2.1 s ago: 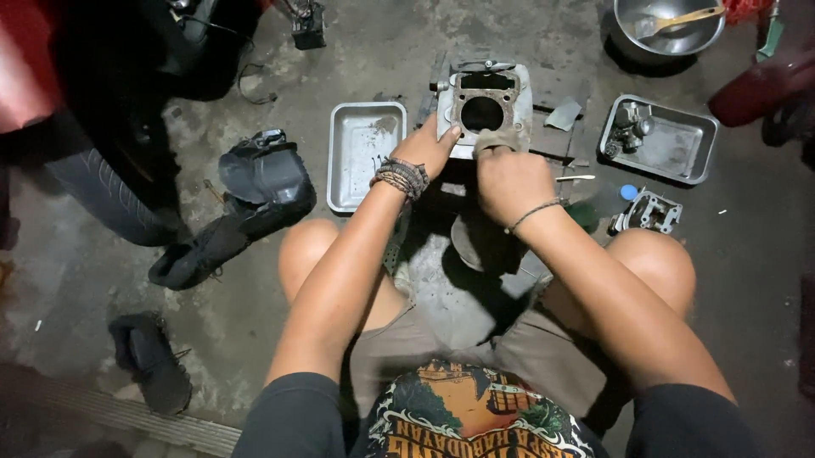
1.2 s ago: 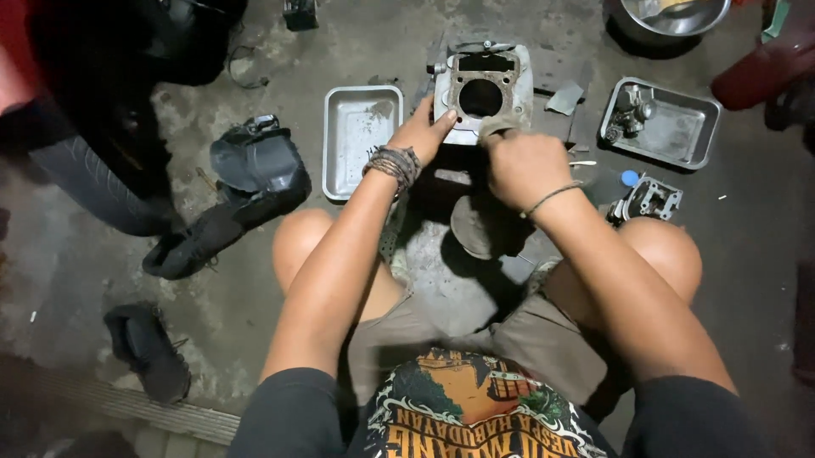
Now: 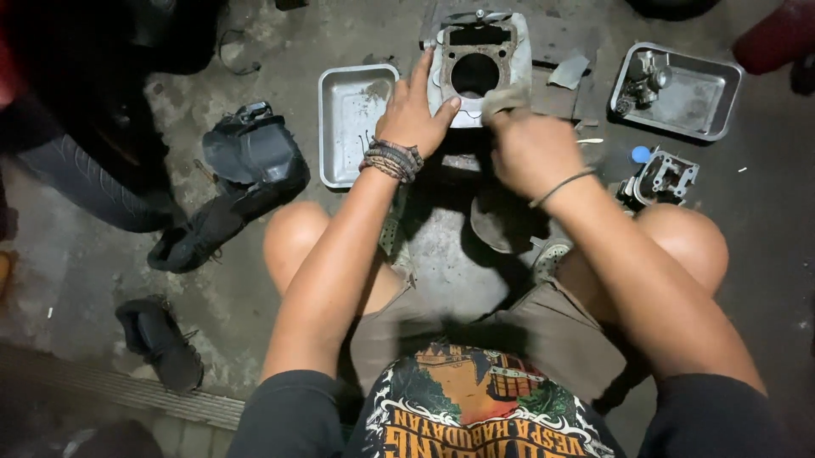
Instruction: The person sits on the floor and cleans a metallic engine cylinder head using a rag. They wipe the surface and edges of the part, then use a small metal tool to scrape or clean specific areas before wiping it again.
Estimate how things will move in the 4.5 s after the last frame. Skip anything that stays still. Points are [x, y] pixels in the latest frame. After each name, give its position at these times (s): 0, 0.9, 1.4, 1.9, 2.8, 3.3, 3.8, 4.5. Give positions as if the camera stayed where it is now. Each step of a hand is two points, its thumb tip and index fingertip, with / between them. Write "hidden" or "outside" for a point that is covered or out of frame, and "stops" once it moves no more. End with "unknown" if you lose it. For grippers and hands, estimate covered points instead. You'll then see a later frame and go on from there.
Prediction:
grey-brown rag: [504, 104] [515, 98] [526, 94] [518, 96] [512, 115] [533, 108] [497, 115] [524, 99]
left hand: [454, 102]/[427, 49] [456, 103]/[423, 64] [455, 102]/[421, 64] [455, 100]/[423, 61] [454, 100]/[421, 62] [431, 86]/[406, 58] [445, 86]/[425, 87] [462, 123]/[412, 67]
right hand: [504, 146]/[501, 119] [517, 130]/[516, 115] [533, 130]/[526, 109] [516, 127]/[523, 86] [506, 147]/[516, 120] [538, 145]/[538, 126] [486, 150]/[490, 145] [518, 135]/[529, 117]

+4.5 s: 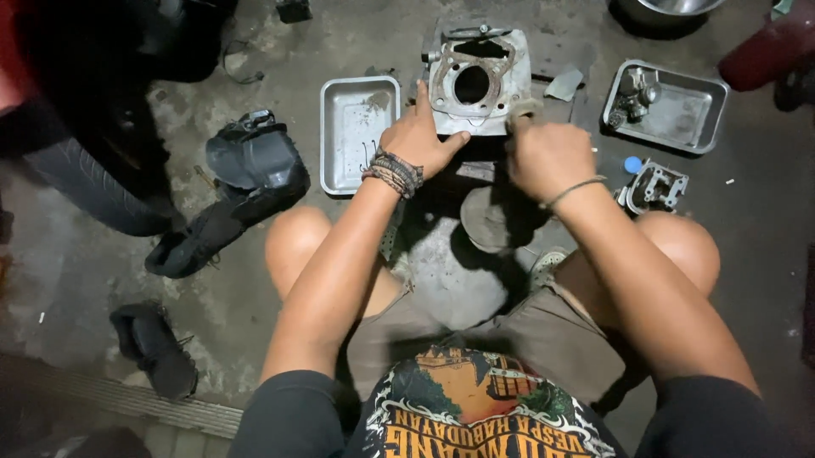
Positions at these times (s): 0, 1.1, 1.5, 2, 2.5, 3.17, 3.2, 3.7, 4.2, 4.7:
grey-brown rag: [523, 112] [511, 117] [522, 108] [519, 89] [525, 96] [528, 93] [528, 92] [517, 86] [523, 83] [523, 96]
right hand: [518, 146]/[528, 129] [511, 157]/[513, 144] [519, 144]/[527, 129] [521, 116]/[525, 110] [525, 127]/[524, 120] [525, 136]/[533, 114] [524, 135]/[532, 113] [523, 110]/[525, 116] [528, 112]/[531, 109] [523, 128]/[524, 126]

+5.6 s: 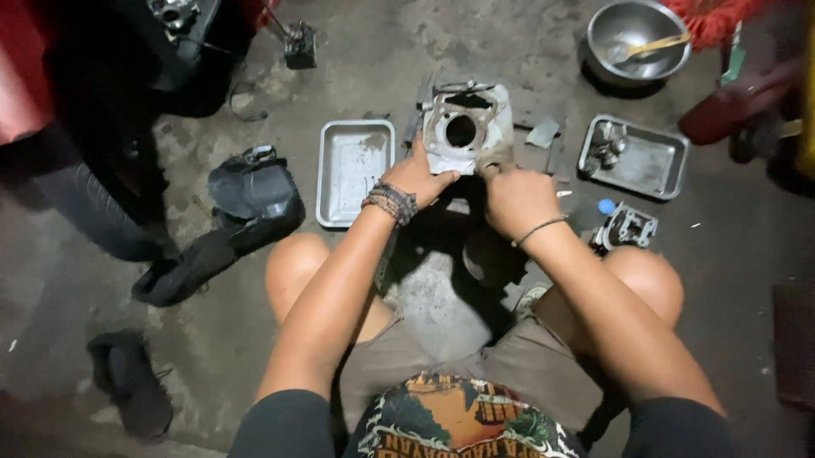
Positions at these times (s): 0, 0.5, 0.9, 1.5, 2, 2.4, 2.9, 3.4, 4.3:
grey-brown rag: [494, 159] [498, 150] [503, 155] [487, 156] [479, 161] [478, 164] [487, 155] [496, 145] [482, 154]
left hand: [453, 168]/[415, 133] [452, 171]/[414, 136] [454, 175]/[407, 141] [454, 173]/[418, 164] stops
right hand: [493, 187]/[497, 182] [497, 179]/[502, 174] [507, 185]/[508, 171] [484, 185]/[484, 183] [475, 189]/[475, 183] [473, 191]/[474, 186] [486, 185]/[491, 182] [504, 169]/[502, 166] [482, 179]/[482, 179]

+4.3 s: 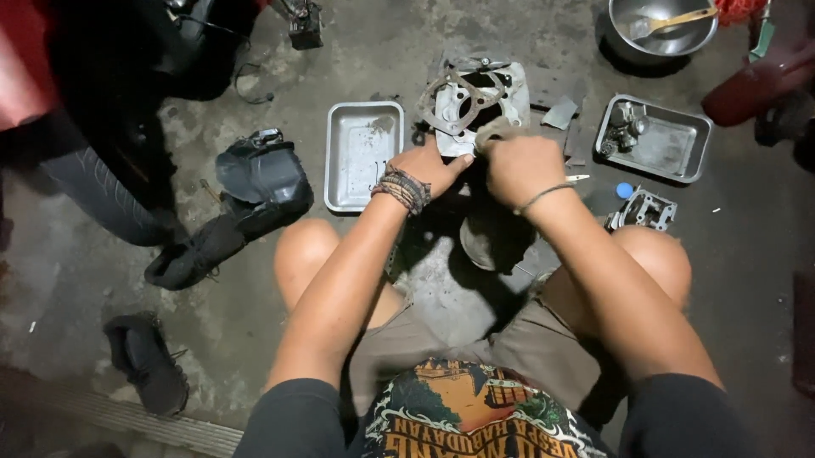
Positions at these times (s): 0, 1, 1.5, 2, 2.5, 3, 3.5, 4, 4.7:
grey-brown rag: [498, 134] [482, 129] [483, 136] [479, 136] [483, 135] [493, 137] [515, 131] [520, 125] [510, 141]
right hand: [498, 160]/[498, 161] [478, 152]/[481, 158] [486, 161]/[492, 167] [478, 160]/[482, 159] [480, 159]/[482, 159] [491, 164]/[498, 170] [526, 165]/[524, 154] [526, 161]/[525, 149] [511, 172]/[508, 156]

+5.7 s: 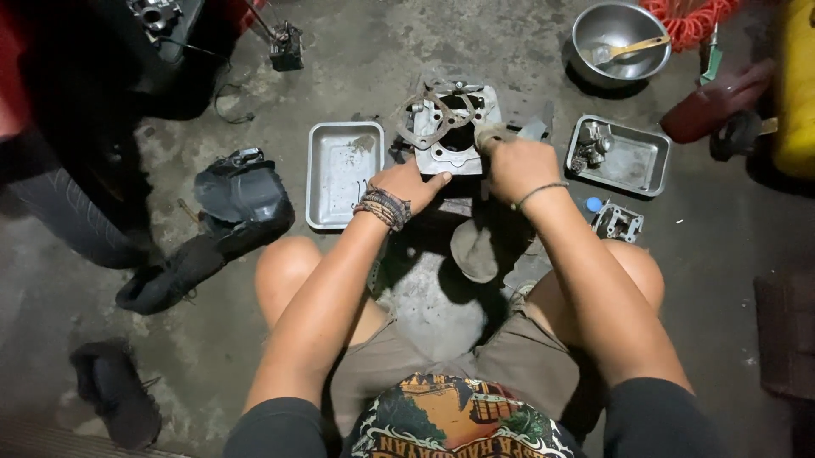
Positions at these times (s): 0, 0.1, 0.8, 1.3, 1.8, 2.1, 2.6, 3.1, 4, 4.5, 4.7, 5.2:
grey-brown rag: [493, 136] [494, 133] [492, 156] [495, 156] [480, 156] [464, 154] [474, 154] [464, 158] [459, 150] [460, 147] [459, 151] [489, 152]
right hand: [495, 164]/[498, 160] [497, 159]/[496, 154] [492, 184]/[495, 181] [496, 185]/[496, 169] [482, 185]/[480, 178] [470, 180]/[468, 173] [484, 183]/[481, 175] [464, 186]/[466, 185] [458, 178]/[458, 176] [460, 172]/[460, 167] [461, 177]/[461, 173] [486, 180]/[492, 182]

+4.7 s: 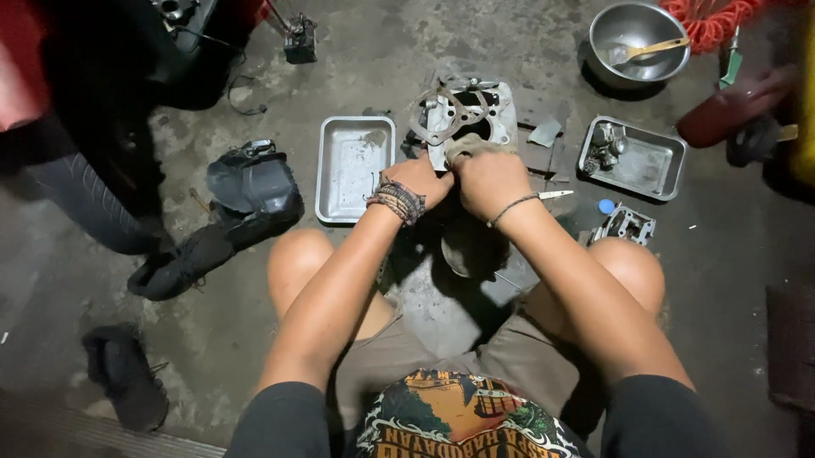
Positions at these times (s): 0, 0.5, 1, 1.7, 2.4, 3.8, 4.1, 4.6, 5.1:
grey-brown rag: [469, 149] [498, 151] [496, 152] [515, 129] [502, 161] [504, 155] [506, 155] [490, 163] [483, 163]
right hand: [469, 175]/[469, 171] [495, 179]/[500, 182] [492, 185]/[493, 173] [515, 156]/[514, 147] [504, 197]/[508, 182] [516, 186]/[505, 167] [512, 188]/[506, 170] [490, 204]/[487, 184] [489, 192]/[477, 182]

